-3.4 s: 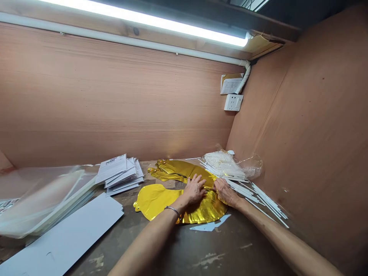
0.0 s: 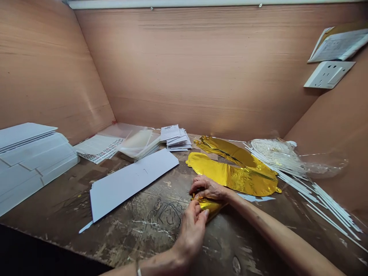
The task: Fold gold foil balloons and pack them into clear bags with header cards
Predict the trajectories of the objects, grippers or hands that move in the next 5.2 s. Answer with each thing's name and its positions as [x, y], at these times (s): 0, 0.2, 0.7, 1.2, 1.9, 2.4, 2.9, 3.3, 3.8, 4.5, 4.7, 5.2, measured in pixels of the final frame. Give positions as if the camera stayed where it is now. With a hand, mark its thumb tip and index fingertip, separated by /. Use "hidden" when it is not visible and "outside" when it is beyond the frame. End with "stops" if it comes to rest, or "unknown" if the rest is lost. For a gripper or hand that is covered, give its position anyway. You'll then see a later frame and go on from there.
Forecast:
gold foil balloon: [210, 207] [216, 208] [213, 200] [213, 197] [213, 196] [218, 194] [217, 193] [216, 194] [226, 199] [216, 194] [216, 195] [212, 196]
right hand: [195, 198]/[193, 195] [196, 199]/[190, 192] [226, 213]/[217, 209] [228, 224]/[217, 217] [225, 217]/[215, 212] [232, 201]/[227, 198] [229, 196]/[230, 188] [229, 197]/[228, 197] [227, 204]/[224, 197] [230, 206]/[228, 208] [228, 201]/[230, 196] [228, 209]/[222, 205]

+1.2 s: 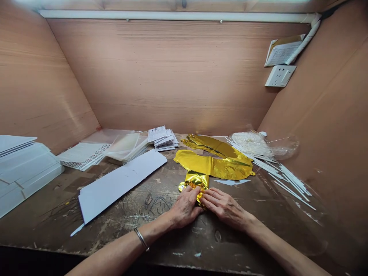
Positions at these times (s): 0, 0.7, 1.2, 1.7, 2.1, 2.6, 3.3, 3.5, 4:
gold foil balloon: [195, 185] [196, 184] [201, 183] [201, 183] [200, 183] [208, 185] [199, 183] [200, 184] [197, 185]
left hand: [200, 209]/[203, 197] [197, 196]/[200, 195] [192, 186]/[194, 186] [188, 183]/[189, 182] [190, 183]/[189, 180] [201, 192]/[206, 182] [193, 189]/[194, 190] [190, 188]/[190, 186] [185, 183]/[186, 181]
right hand: [210, 206]/[201, 202] [207, 201]/[199, 198] [213, 187]/[209, 185] [212, 184]/[212, 177] [211, 184]/[210, 185] [209, 190]/[207, 185] [212, 191]/[210, 194] [210, 187]/[212, 184] [210, 194]/[205, 191]

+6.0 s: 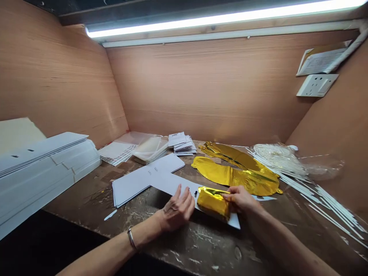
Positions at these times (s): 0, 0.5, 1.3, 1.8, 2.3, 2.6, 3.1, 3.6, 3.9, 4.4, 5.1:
white printed header card: [193, 192] [196, 183] [218, 200] [217, 201] [216, 199] [204, 184] [199, 171] [196, 161] [202, 155] [223, 163] [223, 224]
clear plastic bag: hidden hidden hidden hidden hidden hidden [151, 145] [151, 141] [187, 179] [208, 197] [199, 185]
left hand: [189, 206]/[196, 199] [179, 171]/[168, 170] [213, 218]/[216, 201] [214, 215]/[214, 194] [218, 203]/[215, 191] [198, 184]/[201, 178] [154, 147]/[154, 146] [159, 141]/[161, 144] [199, 178]/[204, 175] [204, 182]/[204, 187] [199, 178]/[200, 182]

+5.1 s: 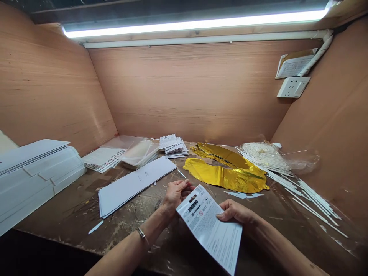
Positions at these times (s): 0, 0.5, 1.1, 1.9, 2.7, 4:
white printed header card: [212, 226] [213, 230] [209, 218] [198, 203] [204, 241] [203, 231]
clear plastic bag: [189, 188] [186, 190] [183, 188] [186, 182] [179, 191] [166, 195]
left hand: [189, 180]/[190, 184] [191, 185]/[187, 187] [180, 186]/[176, 187] [191, 190]/[190, 182] [183, 185]/[183, 189] [169, 190]/[171, 195]
right hand: [219, 218]/[213, 218] [220, 224]/[213, 223] [216, 212]/[210, 211] [207, 198]/[204, 201] [215, 230]/[209, 230] [211, 222]/[205, 222]

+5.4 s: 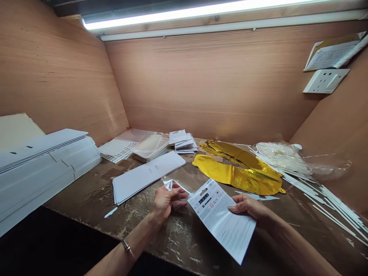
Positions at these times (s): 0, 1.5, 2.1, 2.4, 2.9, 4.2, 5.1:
white printed header card: [222, 219] [210, 222] [215, 224] [213, 221] [210, 189] [208, 181] [207, 181]
clear plastic bag: [181, 193] [184, 195] [187, 187] [189, 188] [210, 195] [207, 188] [207, 185]
left hand: [182, 189]/[178, 188] [179, 191]/[183, 198] [192, 210]/[188, 203] [192, 202]/[185, 203] [204, 181]/[206, 176] [201, 171]/[203, 167] [200, 179]/[203, 175]
right hand: [229, 210]/[222, 210] [220, 212]/[213, 212] [222, 213]/[216, 216] [221, 211]/[214, 212] [222, 191]/[215, 187] [218, 179]/[214, 173] [220, 183]/[216, 180]

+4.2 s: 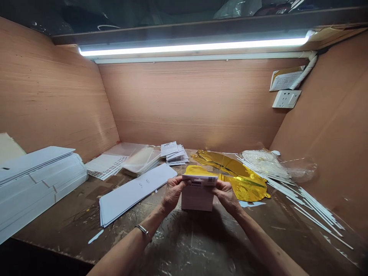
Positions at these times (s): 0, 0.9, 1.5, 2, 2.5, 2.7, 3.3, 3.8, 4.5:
white printed header card: [198, 192] [197, 192] [197, 193] [199, 197] [200, 196] [200, 196] [200, 196] [208, 185] [204, 192]
clear plastic bag: [198, 199] [197, 196] [198, 202] [200, 203] [200, 201] [200, 202] [201, 202] [208, 189] [206, 195]
white straw: hidden hidden hidden hidden hidden [285, 188] [280, 207] [238, 203] [225, 203]
left hand: [191, 182]/[193, 178] [191, 191]/[193, 186] [195, 184]/[187, 181] [199, 216]/[202, 202] [197, 215]/[202, 201] [199, 216]/[202, 201] [196, 211]/[202, 204] [206, 196]/[204, 198] [212, 207]/[212, 210]
right hand: [207, 189]/[203, 183] [209, 193]/[206, 190] [210, 190]/[212, 195] [290, 192]/[290, 192] [289, 190]/[284, 188] [286, 188]/[284, 190] [288, 214]/[281, 209] [249, 210]/[246, 216] [228, 206]/[228, 209]

